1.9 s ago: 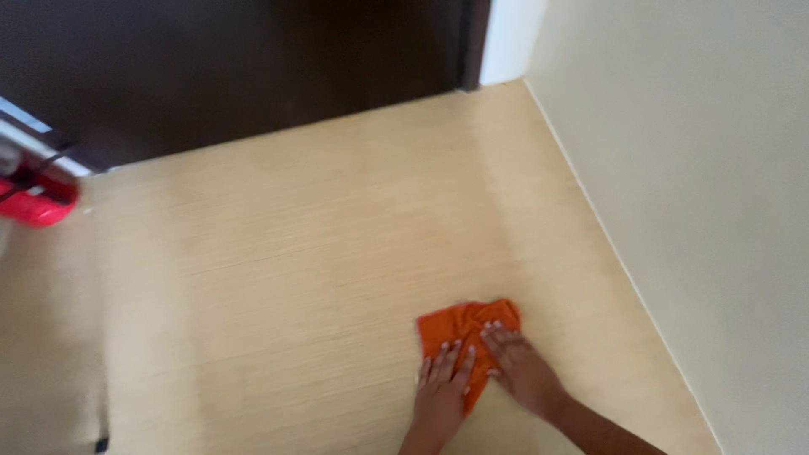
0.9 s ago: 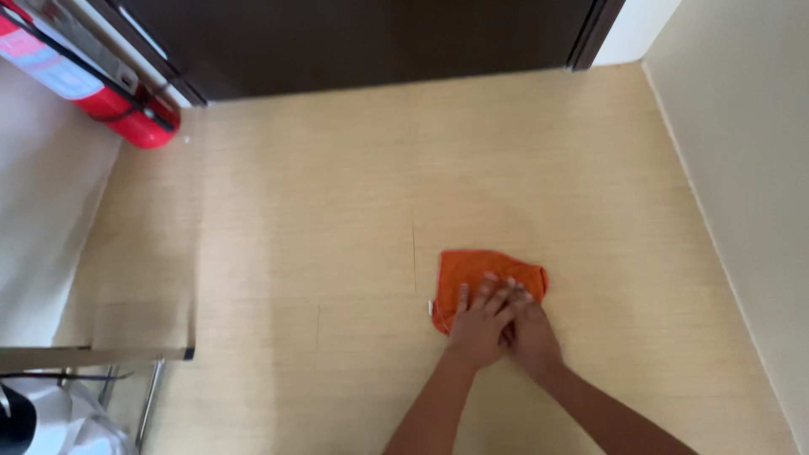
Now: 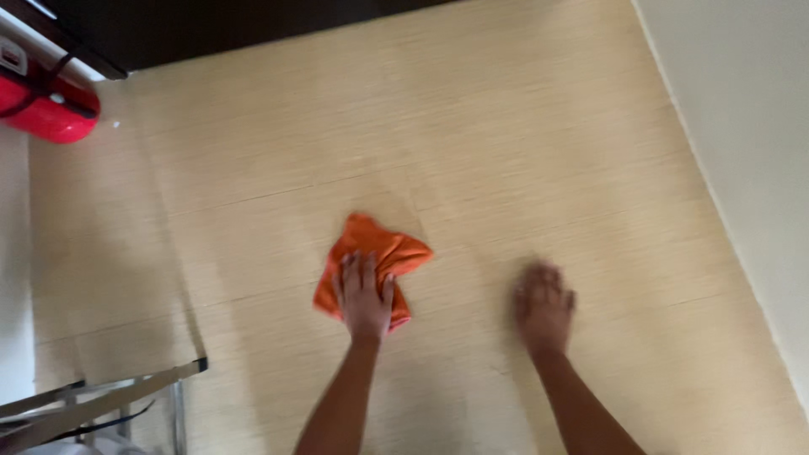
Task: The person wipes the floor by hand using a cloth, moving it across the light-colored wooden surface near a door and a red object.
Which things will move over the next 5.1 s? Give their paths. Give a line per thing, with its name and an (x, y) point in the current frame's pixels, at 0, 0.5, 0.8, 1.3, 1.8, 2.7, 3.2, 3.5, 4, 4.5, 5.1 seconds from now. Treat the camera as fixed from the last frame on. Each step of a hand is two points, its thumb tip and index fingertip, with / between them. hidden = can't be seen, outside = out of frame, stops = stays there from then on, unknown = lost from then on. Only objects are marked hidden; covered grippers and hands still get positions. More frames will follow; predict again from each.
orange cloth: (369, 268) (388, 314) (376, 299) (322, 295) (385, 262) (313, 295) (303, 305) (386, 291) (319, 298) (328, 285) (330, 268)
left hand: (390, 275)/(371, 253) (418, 333)/(408, 296) (399, 286)/(374, 282) (346, 292)/(328, 272) (408, 272)/(408, 252) (337, 286)/(326, 281) (323, 305)/(316, 297) (381, 298)/(391, 291) (350, 296)/(328, 279) (321, 297)/(325, 284) (316, 278)/(330, 278)

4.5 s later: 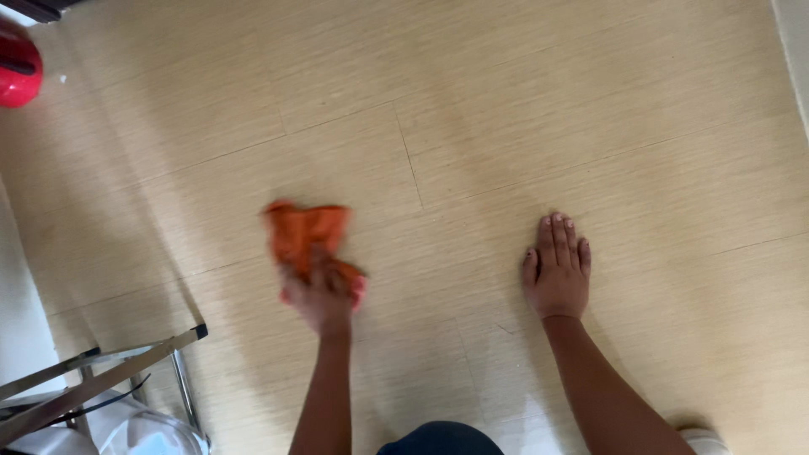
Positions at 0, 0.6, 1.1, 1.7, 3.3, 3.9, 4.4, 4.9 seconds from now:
orange cloth: (313, 250) (315, 230) (420, 200) (358, 191) (395, 207) (326, 214) (391, 181) (469, 248)
left hand: (306, 264)/(310, 249) (299, 244)/(317, 241) (421, 229)/(424, 202) (340, 209)/(358, 203) (364, 216)/(384, 223) (331, 215)/(340, 212) (399, 191)/(360, 177) (479, 257)/(487, 243)

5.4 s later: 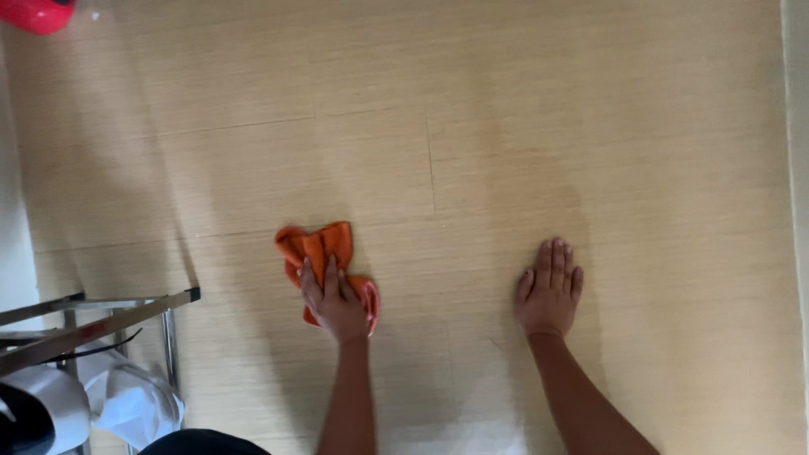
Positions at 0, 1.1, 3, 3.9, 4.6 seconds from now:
orange cloth: (327, 273) (440, 298) (399, 258) (482, 269) (514, 286)
left hand: (344, 270)/(340, 256) (469, 325)/(470, 296) (405, 254)/(379, 255) (516, 284)/(499, 261) (536, 304)/(506, 272)
right hand: (529, 271)/(547, 242) (529, 266)/(549, 238) (525, 265)/(544, 237) (518, 270)/(536, 234) (550, 285)/(542, 252)

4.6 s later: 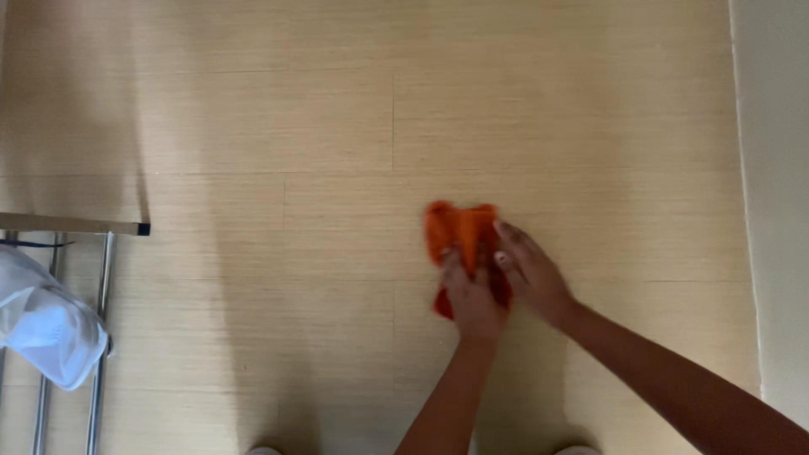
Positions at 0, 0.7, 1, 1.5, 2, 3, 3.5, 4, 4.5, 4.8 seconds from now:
orange cloth: (466, 257) (539, 195) (445, 272) (544, 184) (586, 177) (496, 238) (622, 211) (629, 201) (513, 223) (672, 210)
left hand: (487, 279)/(460, 244) (431, 361)/(361, 289) (430, 363)/(361, 288) (446, 314)/(397, 238) (455, 297)/(422, 208) (457, 294)/(424, 205) (459, 293)/(424, 204) (459, 294)/(425, 203) (457, 293)/(424, 204) (464, 294)/(423, 204)
right hand: (500, 254)/(495, 224) (518, 203)/(511, 174) (433, 287)/(420, 266) (525, 198)/(520, 170) (558, 182)/(563, 149) (471, 240)/(471, 223) (588, 202)/(617, 191) (602, 195)/(602, 164) (498, 224)/(494, 217) (639, 205)/(648, 174)

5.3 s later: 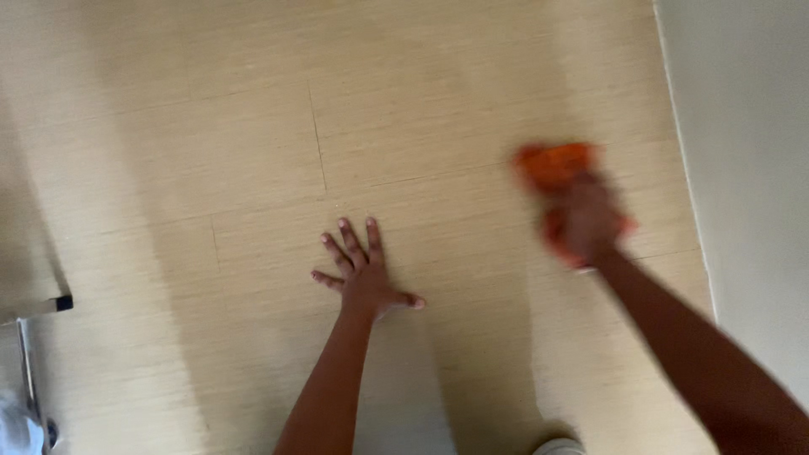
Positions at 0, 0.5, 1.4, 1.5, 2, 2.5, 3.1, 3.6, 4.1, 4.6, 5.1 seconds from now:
orange cloth: (571, 202) (432, 240) (501, 163) (482, 173) (456, 160) (458, 169) (452, 159) (414, 208) (422, 237) (381, 280) (449, 195)
left hand: (419, 306)/(369, 219) (418, 306)/(369, 223) (421, 305)/(369, 218) (422, 305)/(369, 219) (421, 306)/(370, 219) (393, 298)/(343, 221) (364, 313)/(313, 230) (365, 310)/(311, 229) stops
right hand: (537, 225)/(529, 198) (420, 278)/(424, 256) (481, 178)/(472, 154) (464, 188)/(453, 167) (434, 181)/(423, 155) (433, 187)/(428, 157) (432, 179)/(430, 151) (397, 220)/(388, 191) (419, 257)/(404, 243) (375, 313)/(356, 291) (419, 208)/(426, 181)

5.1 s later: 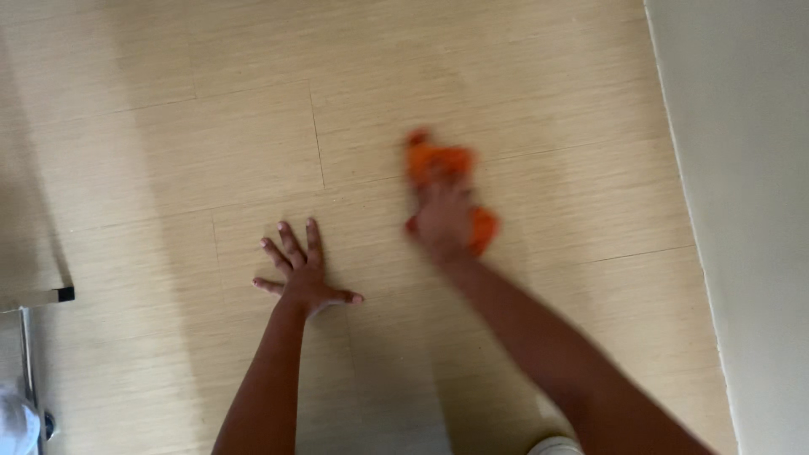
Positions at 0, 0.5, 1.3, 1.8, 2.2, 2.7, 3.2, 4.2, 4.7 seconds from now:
orange cloth: (446, 193) (462, 192) (427, 215) (359, 235) (511, 127) (351, 170) (447, 148) (339, 236) (462, 192)
left hand: (359, 303)/(310, 221) (358, 305)/(310, 222) (365, 305)/(309, 222) (364, 305)/(308, 226) (365, 306)/(311, 222) (361, 308)/(309, 222) (362, 307)/(308, 222) (322, 216)/(319, 204) (350, 230)/(350, 209)
right hand: (417, 206)/(424, 180) (452, 197)/(454, 184) (426, 233)/(407, 210) (353, 267)/(331, 222) (486, 130)/(493, 99) (349, 200)/(323, 168) (442, 153)/(456, 134) (329, 237)/(337, 204) (446, 194)/(448, 175)

